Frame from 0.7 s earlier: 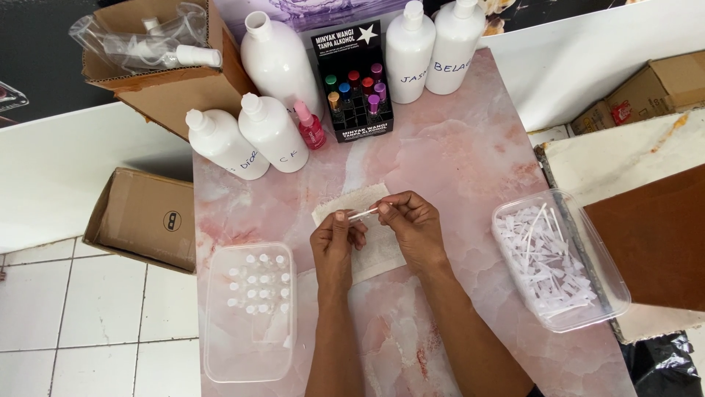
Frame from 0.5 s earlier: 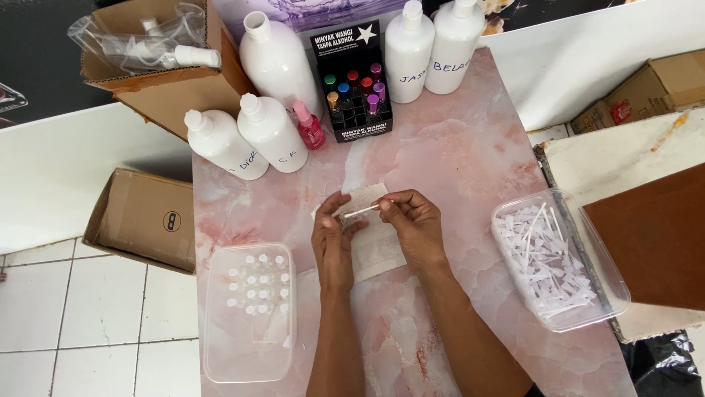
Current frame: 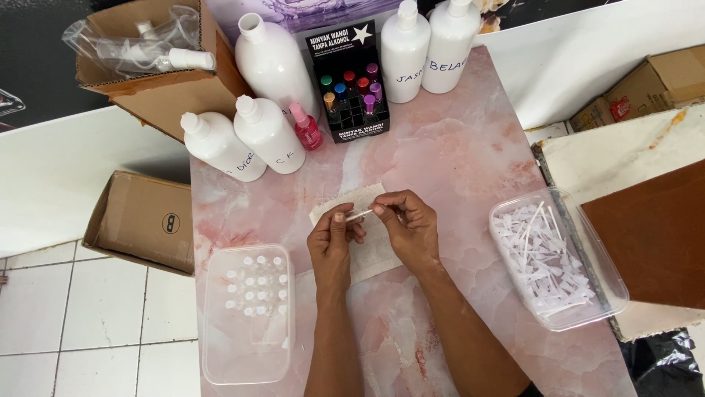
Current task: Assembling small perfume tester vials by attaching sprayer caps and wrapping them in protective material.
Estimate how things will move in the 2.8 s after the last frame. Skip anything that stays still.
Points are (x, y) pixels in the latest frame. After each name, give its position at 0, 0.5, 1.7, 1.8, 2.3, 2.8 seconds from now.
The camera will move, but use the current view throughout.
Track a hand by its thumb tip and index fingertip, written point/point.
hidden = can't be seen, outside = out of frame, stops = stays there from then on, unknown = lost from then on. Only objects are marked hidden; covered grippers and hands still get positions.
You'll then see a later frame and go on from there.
left hand: (337, 213)/(352, 206) (331, 210)/(349, 206) (348, 214)/(342, 207) (337, 210)/(346, 208) (359, 224)/(357, 205) (352, 218)/(349, 205)

